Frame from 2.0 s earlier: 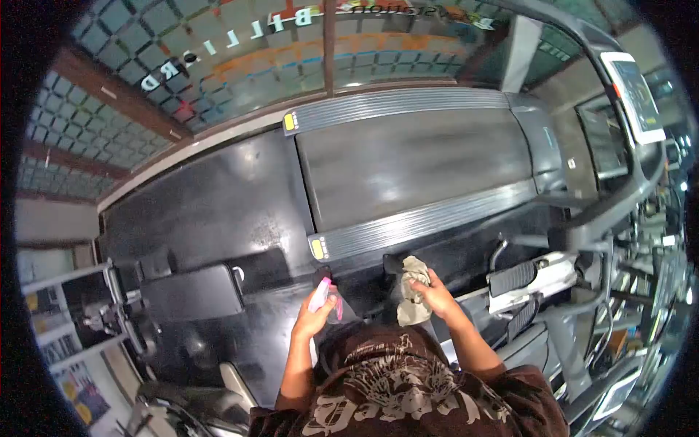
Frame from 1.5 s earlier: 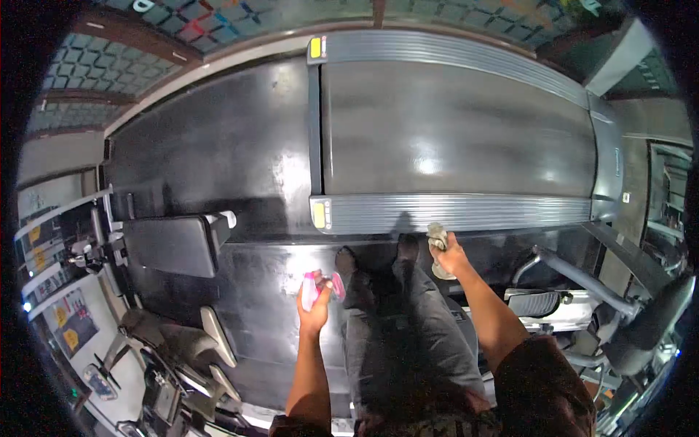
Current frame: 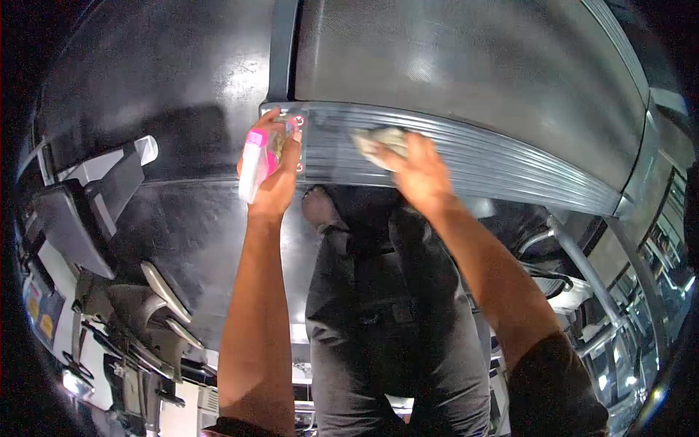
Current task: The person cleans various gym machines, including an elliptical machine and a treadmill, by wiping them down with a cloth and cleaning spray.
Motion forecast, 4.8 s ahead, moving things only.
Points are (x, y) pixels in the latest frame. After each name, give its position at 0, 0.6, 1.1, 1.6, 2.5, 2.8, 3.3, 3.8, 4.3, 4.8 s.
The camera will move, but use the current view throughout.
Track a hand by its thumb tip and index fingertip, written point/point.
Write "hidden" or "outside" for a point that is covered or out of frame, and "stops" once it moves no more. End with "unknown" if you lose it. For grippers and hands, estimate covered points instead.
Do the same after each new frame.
beige cleaning cloth: (381, 145) (333, 118) (383, 126) (491, 162) (475, 151) (323, 139) (495, 154) (451, 148) (319, 144) (491, 164)
right hand: (403, 170)/(377, 147) (357, 146)/(336, 124) (391, 155)/(379, 127) (489, 181)/(488, 156) (466, 180)/(469, 152) (336, 170)/(319, 145) (480, 171)/(488, 151) (455, 171)/(446, 142) (330, 162)/(320, 145) (488, 188)/(489, 162)

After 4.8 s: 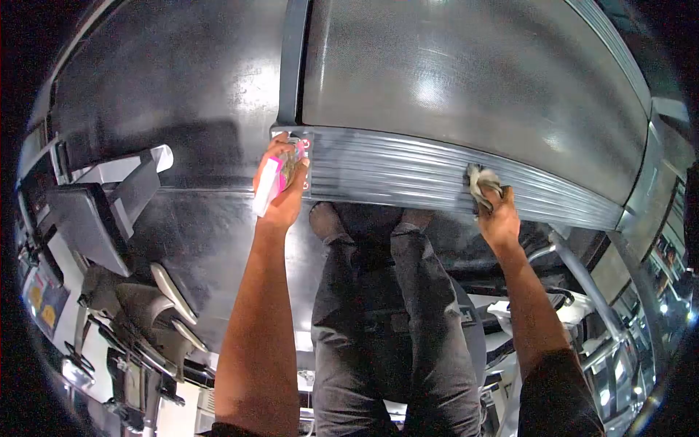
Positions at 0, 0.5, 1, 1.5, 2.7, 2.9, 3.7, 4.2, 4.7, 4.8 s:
clear spray bottle with pink and white trigger: (280, 174) (280, 174) (277, 171) (275, 172) (280, 173) (279, 172) (475, 208) (487, 268) (479, 293) (471, 295)
beige cleaning cloth: (483, 185) (397, 180) (427, 157) (530, 197) (333, 192) (360, 195) (471, 178) (580, 209) (528, 192) (554, 203)
left hand: (304, 163)/(292, 148) (306, 160)/(293, 149) (307, 160)/(290, 147) (301, 158)/(287, 146) (301, 157)/(288, 142) (302, 158)/(290, 147) (493, 197)/(485, 184) (500, 261)/(491, 253) (492, 288)/(486, 282) (482, 290)/(476, 283)
right hand: (480, 207)/(480, 182) (407, 201)/(409, 181) (437, 182)/(425, 158) (528, 220)/(530, 196) (351, 215)/(329, 198) (383, 214)/(360, 199) (483, 202)/(475, 180) (574, 220)/(579, 206) (530, 209)/(528, 191) (558, 218)/(554, 199)

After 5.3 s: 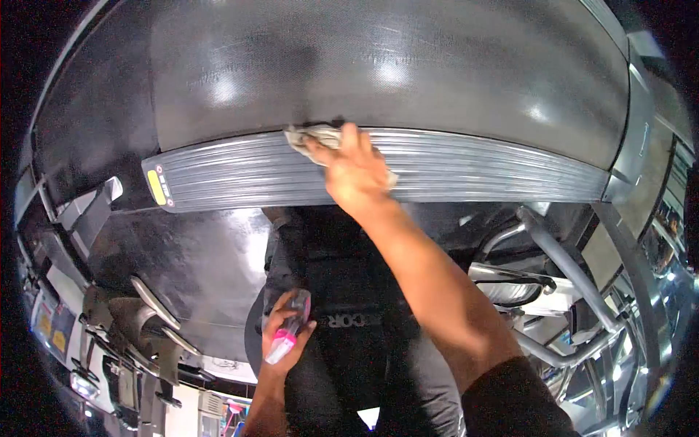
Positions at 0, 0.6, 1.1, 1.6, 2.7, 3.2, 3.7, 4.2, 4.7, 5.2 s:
clear spray bottle with pink and white trigger: (288, 328) (307, 338) (314, 326) (316, 327) (322, 323) (317, 322) (307, 323) (307, 321) (299, 324) (297, 323)
beige cleaning cloth: (315, 141) (506, 140) (418, 140) (516, 181) (371, 195) (467, 157) (525, 187) (380, 201) (506, 191) (467, 210)
left hand: (312, 323)/(298, 313) (314, 324)/(309, 317) (319, 315)/(315, 305) (320, 317)/(316, 305) (324, 313)/(320, 302) (321, 313)/(317, 300) (312, 314)/(307, 299) (308, 315)/(305, 297) (304, 315)/(298, 299) (299, 315)/(296, 299)
right hand: (338, 163)/(309, 140) (505, 158)/(509, 137) (429, 174)/(428, 142) (519, 166)/(539, 171) (372, 199)/(393, 163) (455, 165)/(455, 153) (520, 175)/(524, 176) (382, 215)/(396, 187) (495, 187)/(502, 188) (467, 203)/(480, 189)

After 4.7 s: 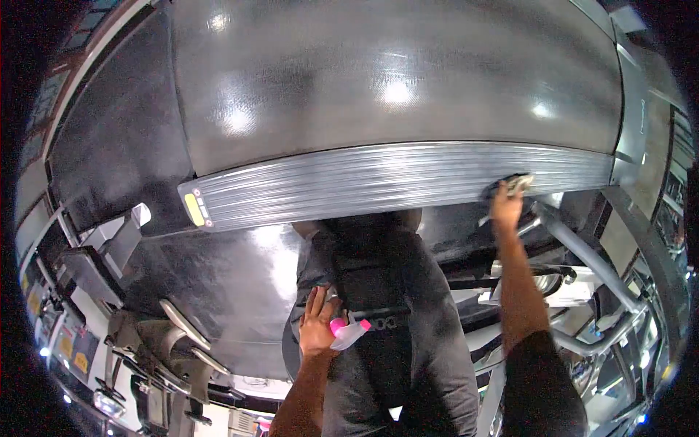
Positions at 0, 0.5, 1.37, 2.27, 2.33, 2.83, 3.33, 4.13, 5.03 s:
clear spray bottle with pink and white trigger: (339, 323) (336, 323) (319, 324) (300, 329) (296, 330) stops
beige cleaning cloth: (514, 187) (480, 207) (478, 190) (399, 185) (361, 187) (252, 192) (227, 251) (241, 214) (224, 178)
left hand: (343, 314)/(337, 300) (338, 316)/(335, 301) (320, 316)/(316, 302) (301, 323)/(296, 305) (299, 323)/(292, 306) (290, 318)/(282, 302) (294, 321)/(287, 302) stops
right hand: (504, 184)/(511, 185) (479, 200)/(490, 187) (470, 188)/(472, 184) (374, 182)/(403, 171) (338, 187)/(368, 176) (250, 201)/(258, 177) (223, 259)/(227, 247) (235, 233)/(246, 208) (237, 202)/(224, 178)

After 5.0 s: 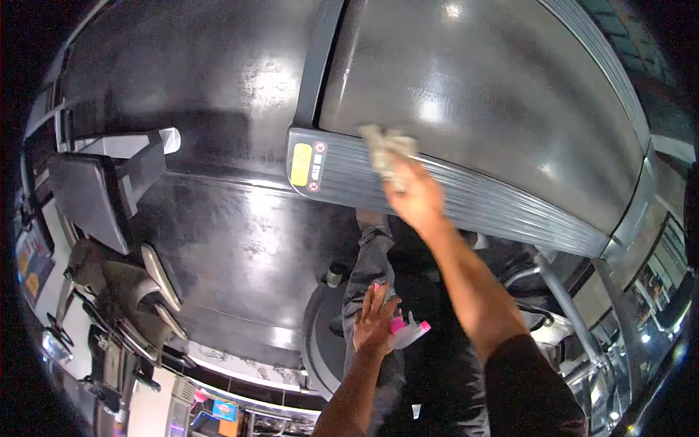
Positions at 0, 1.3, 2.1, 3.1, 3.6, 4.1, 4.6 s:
clear spray bottle with pink and white trigger: (396, 322) (446, 318) (456, 319) (453, 320) (441, 319) (430, 318) (430, 316)
beige cleaning cloth: (388, 153) (574, 241) (585, 237) (563, 246) (567, 254) (529, 235) (485, 222)
left hand: (399, 313)/(397, 298) (446, 312)/(447, 300) (456, 313)/(457, 300) (454, 311)/(454, 298) (442, 312)/(440, 297) (431, 310)/(430, 294) (438, 314)/(433, 294)
right hand: (390, 183)/(391, 154) (571, 247)/(579, 236) (591, 234)/(590, 234) (557, 243)/(560, 241) (570, 249)/(570, 247) (530, 241)/(534, 230) (481, 229)/(489, 217)

